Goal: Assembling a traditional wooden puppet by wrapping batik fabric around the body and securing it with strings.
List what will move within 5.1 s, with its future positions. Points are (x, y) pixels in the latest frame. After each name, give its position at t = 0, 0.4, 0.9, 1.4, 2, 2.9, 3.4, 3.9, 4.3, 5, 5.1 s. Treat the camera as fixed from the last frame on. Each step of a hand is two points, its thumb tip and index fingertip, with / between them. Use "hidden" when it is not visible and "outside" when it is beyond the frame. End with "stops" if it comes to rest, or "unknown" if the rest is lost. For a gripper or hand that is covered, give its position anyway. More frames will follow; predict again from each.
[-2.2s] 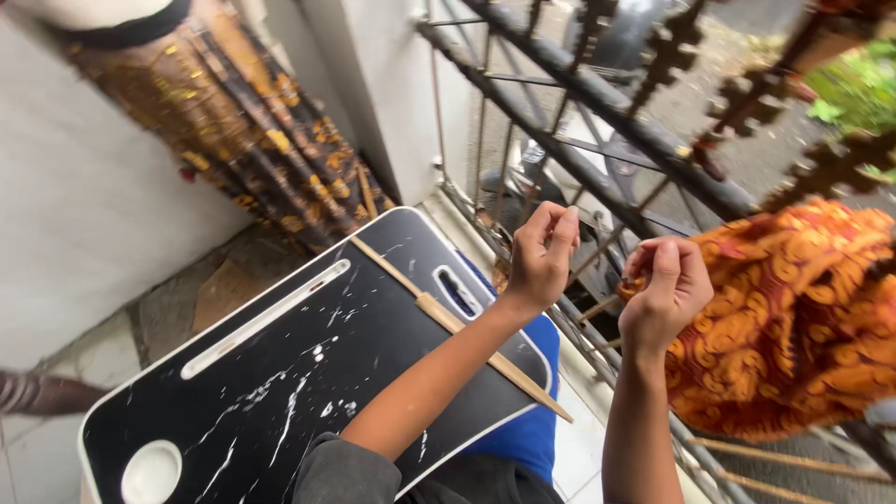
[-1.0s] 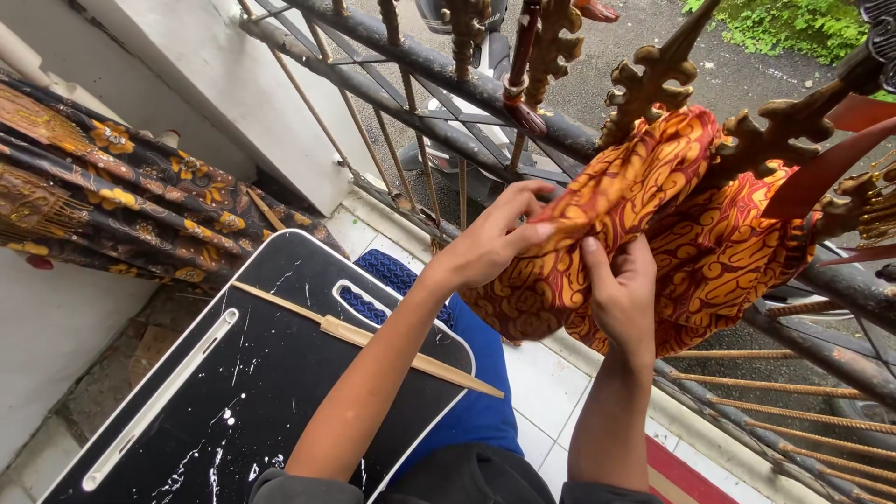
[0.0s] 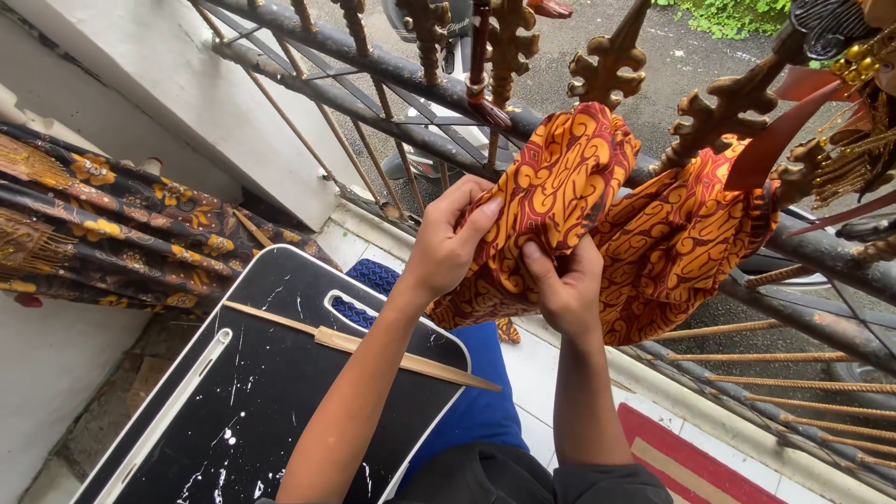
orange and red batik drawstring cloth: (543, 210) (452, 246) (28, 339) outside (69, 441) (73, 412) outside (25, 467) (31, 464) outside outside
left hand: (497, 198)/(489, 225) (395, 229)/(393, 258) (25, 370)/(21, 312) outside (55, 443)/(11, 426) (34, 425)/(47, 427) (2, 467)/outside (7, 485)/outside outside outside outside
right hand: (523, 242)/(534, 236) (454, 283)/(473, 269) (138, 326)/(91, 285) outside (101, 451)/(69, 407) (86, 360)/(122, 317) (57, 441)/(21, 415) (49, 398)/(16, 380) (64, 397)/(37, 407) (32, 500)/outside outside

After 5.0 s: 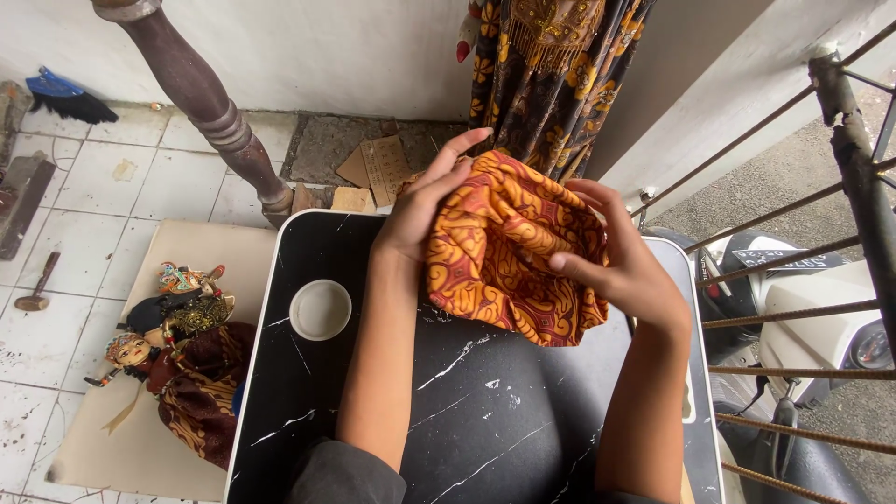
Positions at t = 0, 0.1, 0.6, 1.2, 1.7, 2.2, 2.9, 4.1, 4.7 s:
orange and red batik drawstring cloth: (515, 249) (508, 256) (520, 275) (524, 282) (525, 272) (539, 262) (520, 229) (500, 238) (516, 261)
left hand: (470, 171)/(489, 140) (492, 181)/(509, 140) (504, 240)/(520, 171) (495, 187)/(503, 206) (491, 169)/(510, 183) (490, 232)/(476, 195) (457, 158)/(468, 150) (447, 153)/(455, 149) (462, 190)/(466, 167)
right hand: (541, 270)/(563, 183) (522, 271)/(550, 178) (602, 208)/(603, 179) (576, 213)/(559, 199) (549, 212)/(547, 227) (630, 187)/(619, 157) (569, 208)/(589, 164) (552, 222)/(558, 197) (579, 225)/(560, 185)

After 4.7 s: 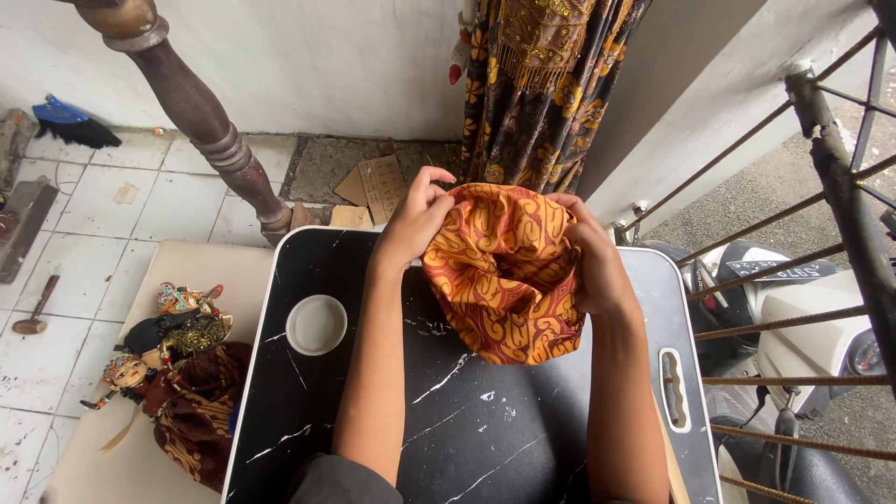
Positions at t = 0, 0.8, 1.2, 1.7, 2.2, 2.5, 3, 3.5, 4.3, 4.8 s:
orange and red batik drawstring cloth: (504, 272) (496, 256) (506, 260) (502, 271) (501, 213) (519, 232) (507, 252) (517, 234) (508, 255) (497, 235)
left hand: (450, 204)/(454, 182) (462, 168)/(484, 174) (461, 184)/(478, 187) (501, 248)/(499, 207) (415, 172)/(430, 165) (438, 201)/(448, 177) (476, 266)/(483, 184) (480, 198)/(478, 180) (515, 236)/(506, 201) (482, 178)/(482, 172)
right hand: (563, 235)/(544, 198) (512, 250)/(536, 206) (571, 235)/(582, 191) (534, 231)/(562, 179) (571, 221)/(576, 190) (586, 226)/(597, 185) (525, 250)/(559, 191) (578, 204)/(588, 175) (568, 232)/(552, 194) (505, 232)/(540, 188)

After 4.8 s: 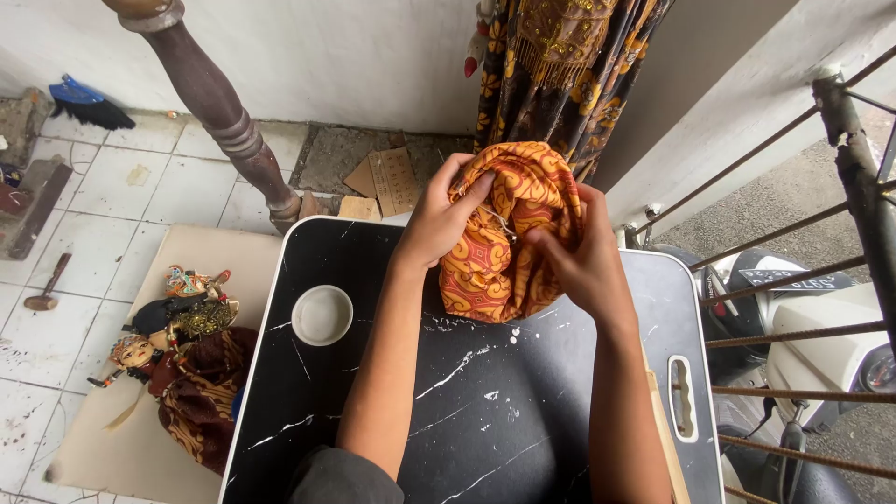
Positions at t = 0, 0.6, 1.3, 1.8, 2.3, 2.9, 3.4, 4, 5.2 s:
orange and red batik drawstring cloth: (510, 234) (515, 259) (508, 244) (509, 234) (515, 255) (504, 319) (512, 330) (510, 281) (506, 288)
left hand: (498, 174)/(498, 169) (472, 186)/(474, 163) (484, 183)/(490, 178) (487, 221)/(486, 181) (506, 293)/(502, 195) (489, 264)/(483, 251) (497, 295)/(506, 275) (508, 262)/(520, 237) (496, 228)/(499, 216)
right hand: (518, 231)/(557, 187) (588, 224)/(582, 196) (511, 250)/(570, 185) (544, 258)/(564, 218) (557, 233)/(565, 183) (551, 311)/(556, 322) (552, 304)/(544, 277) (546, 276)/(558, 264) (526, 303)/(521, 274)

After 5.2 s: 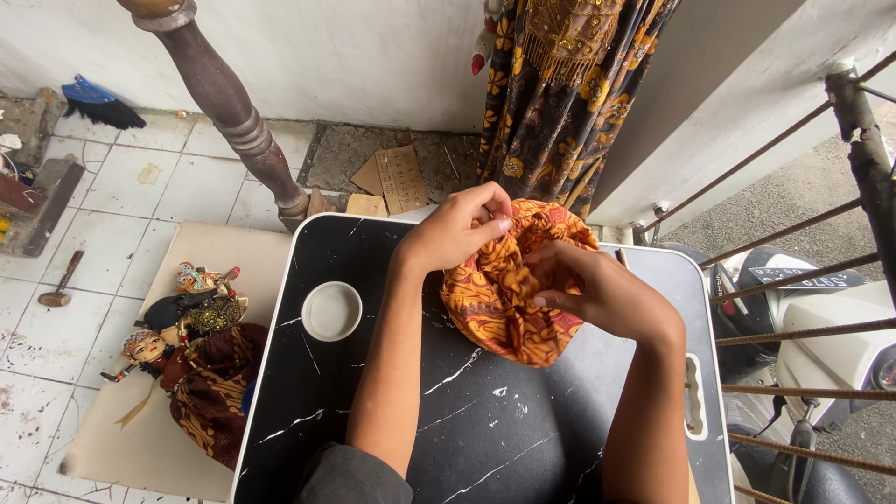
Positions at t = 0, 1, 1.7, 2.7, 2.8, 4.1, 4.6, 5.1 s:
orange and red batik drawstring cloth: (515, 284) (528, 287) (525, 282) (536, 291) (535, 294) (542, 299) stops
left hand: (505, 224)/(509, 213) (505, 235)/(508, 224) (495, 246)/(501, 224) (528, 223)/(522, 229) (529, 220)/(523, 225) (513, 287)/(517, 275) stops
right hand: (536, 299)/(531, 270) (530, 276)/(528, 274) (561, 336)/(555, 336) (556, 292)/(542, 300) (552, 299)/(538, 304) (535, 288)/(527, 281) (546, 294)/(536, 288) (541, 276)/(542, 264)

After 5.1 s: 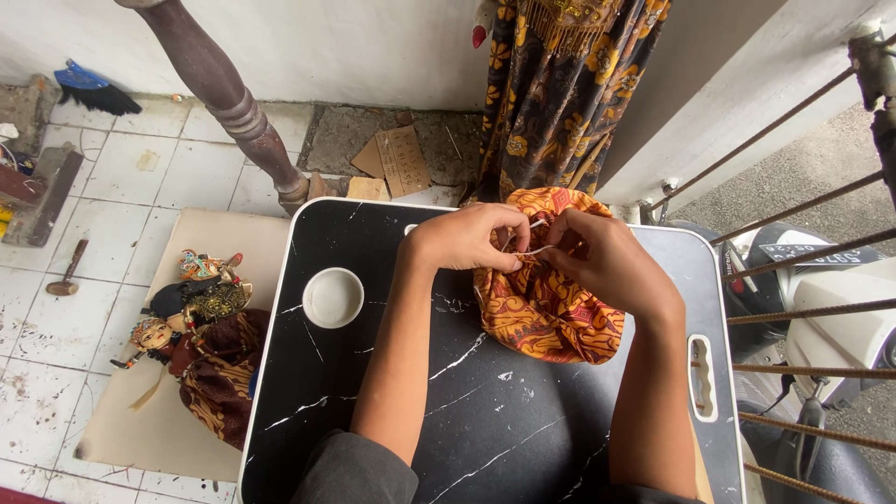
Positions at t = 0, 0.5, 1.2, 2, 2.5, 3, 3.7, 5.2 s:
left hand: (518, 266)/(522, 254) (504, 257)/(529, 257) (520, 271)/(514, 257) (532, 255)/(527, 241) (500, 255)/(500, 248) (520, 232)/(525, 223) (520, 208)/(518, 215) (503, 202)/(516, 182)
right hand: (547, 258)/(548, 246) (571, 260)/(562, 260) (566, 257)/(554, 246) (552, 255)/(543, 249) (570, 262)/(567, 260) (560, 290)/(554, 299) (566, 289)/(559, 291) (609, 200)/(609, 203)

